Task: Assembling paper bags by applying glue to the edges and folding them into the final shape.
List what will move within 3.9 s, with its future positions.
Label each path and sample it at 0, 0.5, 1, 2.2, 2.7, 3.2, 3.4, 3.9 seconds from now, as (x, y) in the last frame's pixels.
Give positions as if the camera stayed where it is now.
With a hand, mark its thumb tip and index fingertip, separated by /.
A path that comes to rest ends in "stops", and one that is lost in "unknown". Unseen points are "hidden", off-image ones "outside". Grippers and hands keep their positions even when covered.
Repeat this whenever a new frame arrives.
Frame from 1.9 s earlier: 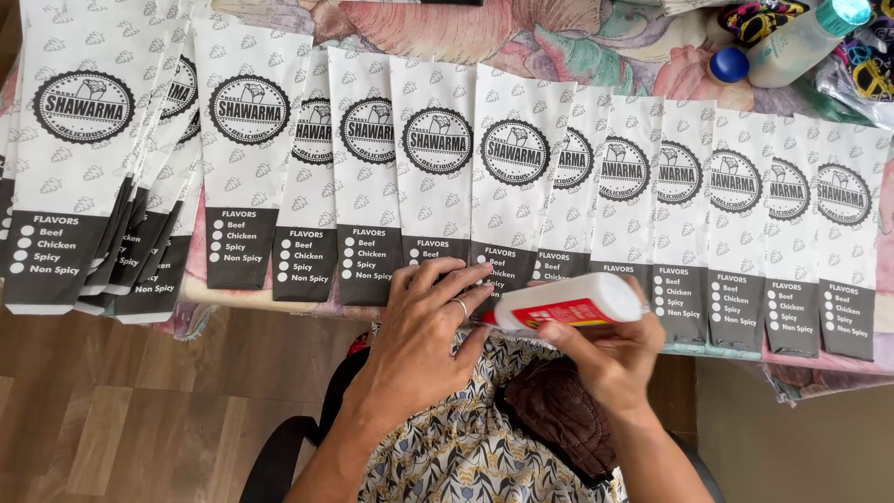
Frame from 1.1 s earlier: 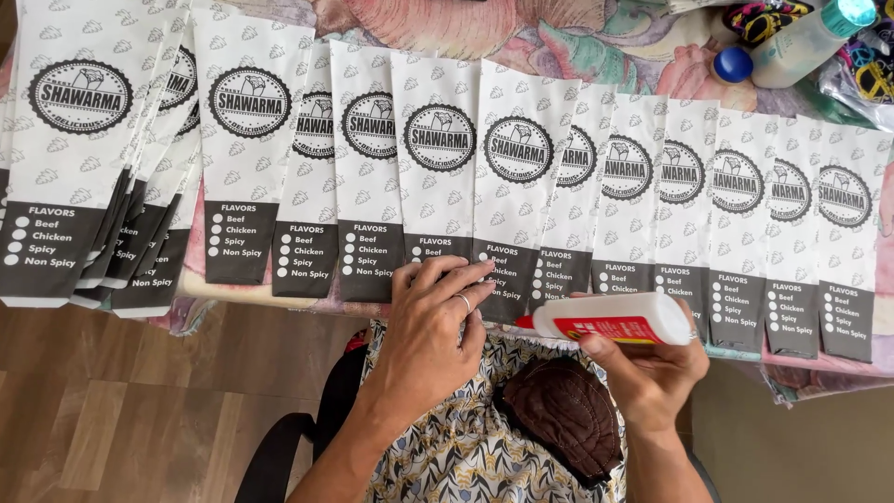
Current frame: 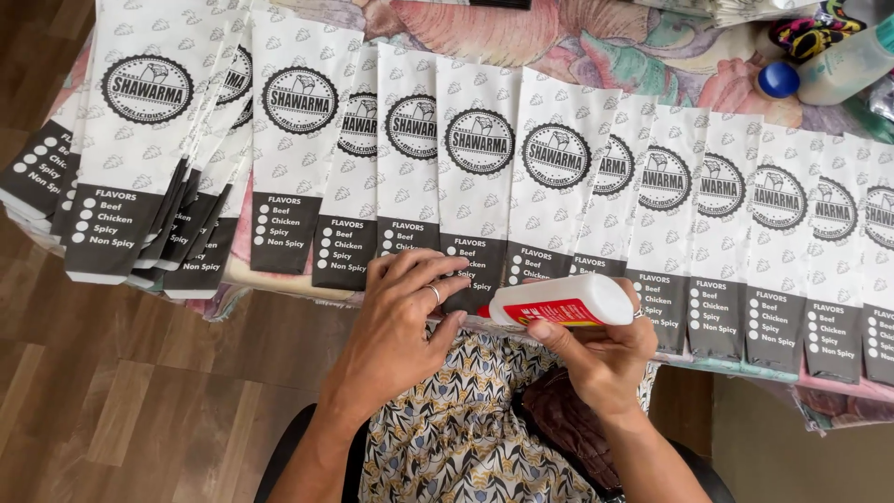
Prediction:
white glue bottle with red label and nozzle: (559, 303) (575, 302) (578, 298) (584, 307) (483, 281) (495, 280) (458, 277) (502, 279)
left hand: (464, 316)/(467, 278) (448, 319)/(465, 279) (464, 315)/(466, 279) (432, 305)/(465, 280) (393, 304)/(399, 284) (374, 319)/(392, 285) (380, 318)/(394, 285) (391, 303)/(394, 284)
right hand: (537, 326)/(555, 316) (555, 327)/(579, 303) (559, 321)/(581, 313) (564, 330)/(589, 304) (466, 309)/(490, 267) (483, 306)/(497, 268) (446, 307)/(461, 263) (490, 305)/(510, 263)

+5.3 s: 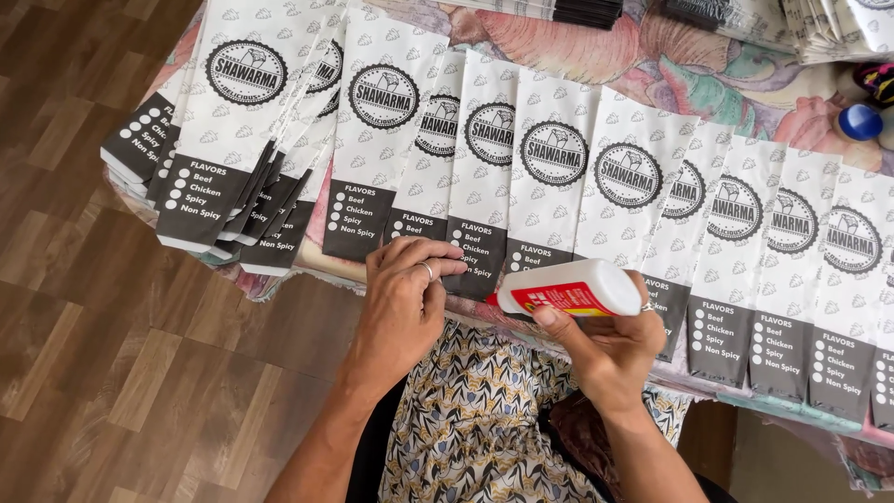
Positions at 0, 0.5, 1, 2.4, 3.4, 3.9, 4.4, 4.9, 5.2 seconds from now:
white glue bottle with red label and nozzle: (568, 291) (496, 263) (468, 256) (451, 256) (374, 225) (389, 224) (421, 226) (391, 227) (369, 224)
left hand: (431, 283)/(462, 276) (395, 279)/(399, 265) (383, 295)/(395, 265) (376, 273)/(398, 266) (333, 274)/(340, 251) (329, 277)/(341, 244) (335, 258)/(340, 241) (323, 257)/(344, 245) (312, 254)/(340, 246)
right hand: (553, 315)/(580, 276) (483, 288)/(505, 246) (456, 285)/(476, 243) (441, 283)/(461, 237) (377, 250)/(390, 206) (381, 251)/(397, 207) (411, 255)/(437, 210) (389, 251)/(399, 214) (362, 251)/(376, 209)

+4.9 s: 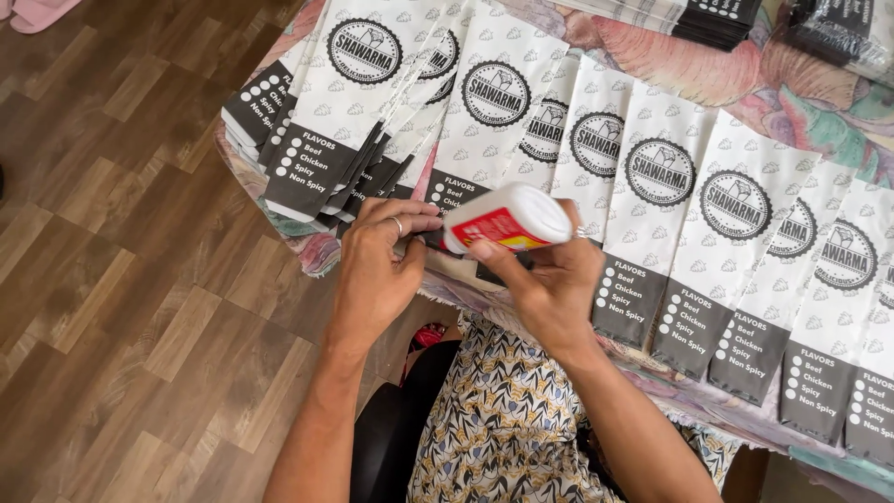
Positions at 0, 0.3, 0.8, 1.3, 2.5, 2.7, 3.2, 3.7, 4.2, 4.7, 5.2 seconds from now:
white glue bottle with red label and nozzle: (504, 222) (483, 216) (827, 330) outside outside stops
left hand: (418, 241)/(441, 232) (406, 237)/(435, 234) (384, 259)/(406, 239) (794, 351)/(803, 347) outside outside outside outside outside outside outside
right hand: (492, 246)/(511, 210) (468, 241)/(491, 202) (804, 358)/(824, 388) outside outside outside outside outside outside outside outside

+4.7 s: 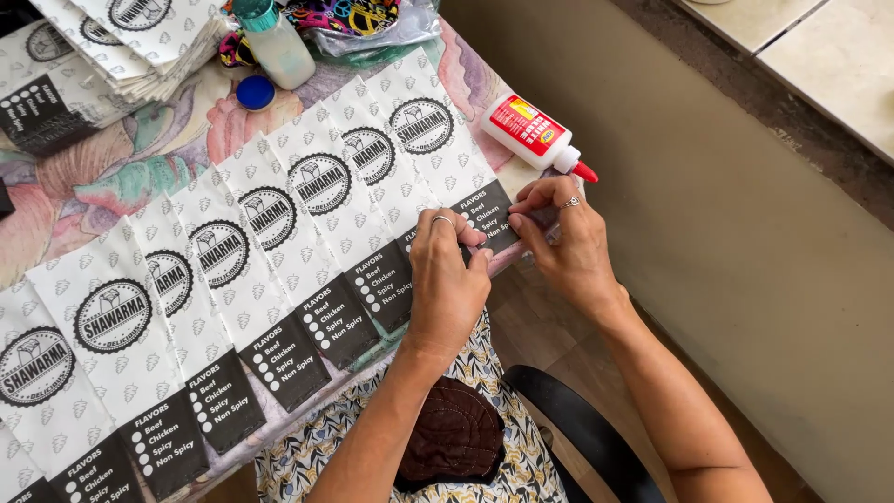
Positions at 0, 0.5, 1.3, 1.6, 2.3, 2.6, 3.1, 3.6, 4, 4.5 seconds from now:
left hand: (490, 251)/(471, 251) (495, 248)/(476, 241) (451, 298)/(449, 291) (450, 294)/(449, 287) (451, 300)/(449, 297) (448, 286)/(447, 297) (443, 290)/(429, 296) (452, 280)/(432, 285) (441, 305)/(443, 306) (414, 336)/(394, 310)
right hand: (513, 217)/(530, 210) (514, 212)/(526, 211) (466, 274)/(461, 265) (468, 271)/(461, 261) (473, 274)/(471, 271) (468, 267)/(473, 268) (451, 263)/(469, 255) (461, 253)/(474, 255) (461, 256)/(459, 258) (425, 317)/(414, 300)

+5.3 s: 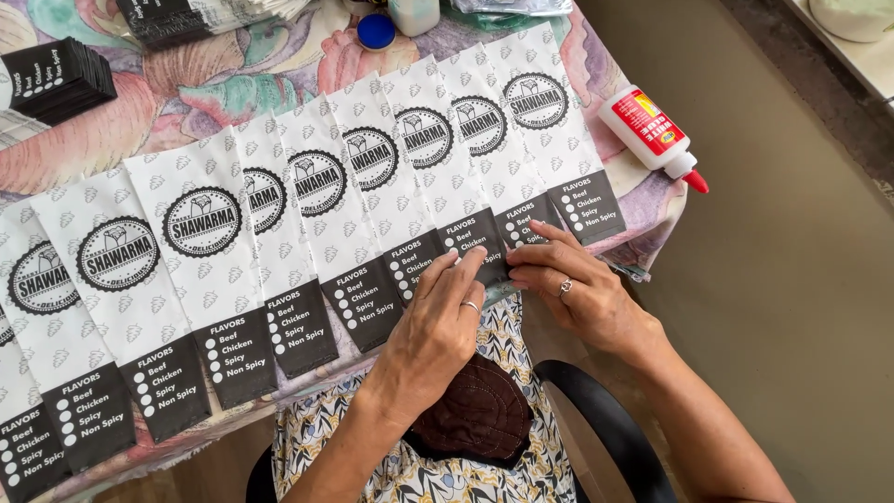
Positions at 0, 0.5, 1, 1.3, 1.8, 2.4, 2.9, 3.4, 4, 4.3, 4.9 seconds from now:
left hand: (476, 294)/(478, 289) (486, 302)/(480, 291) (479, 291)/(471, 304) (479, 299)/(464, 305) (488, 287)/(478, 276) (442, 322)/(433, 303) (430, 329)/(420, 305) (424, 317)/(414, 310) (410, 320)/(397, 303) (428, 304)/(407, 297) (375, 361)/(356, 335)
right hand: (516, 276)/(511, 279) (537, 286)/(519, 280) (509, 277)/(515, 277) (484, 277)/(514, 267) (510, 263)/(519, 267) (480, 295)/(477, 277) (454, 312)/(453, 302) (453, 300)/(457, 304) (449, 286)/(448, 283) (449, 287)/(447, 287) (386, 347)/(383, 333)

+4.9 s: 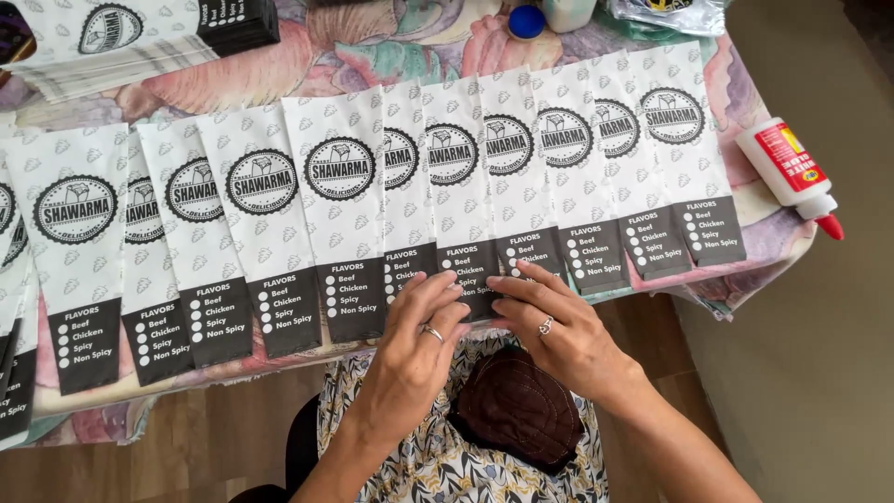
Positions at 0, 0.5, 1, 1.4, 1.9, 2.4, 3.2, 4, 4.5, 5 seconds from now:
left hand: (473, 333)/(466, 304) (472, 323)/(463, 309) (461, 308)/(448, 305) (480, 295)/(461, 294) (404, 333)/(395, 312) (412, 348)/(404, 322) (388, 316)/(373, 308) (374, 343)/(359, 332) (361, 354)/(344, 330) (339, 345)/(332, 329)
right hand: (499, 320)/(498, 307) (507, 310)/(505, 311) (477, 297)/(496, 282) (499, 294)/(494, 288) (467, 309)/(456, 295) (436, 331)/(437, 324) (425, 306)/(430, 300) (433, 301)/(421, 289) (372, 351)/(367, 326) (367, 338)/(383, 349)

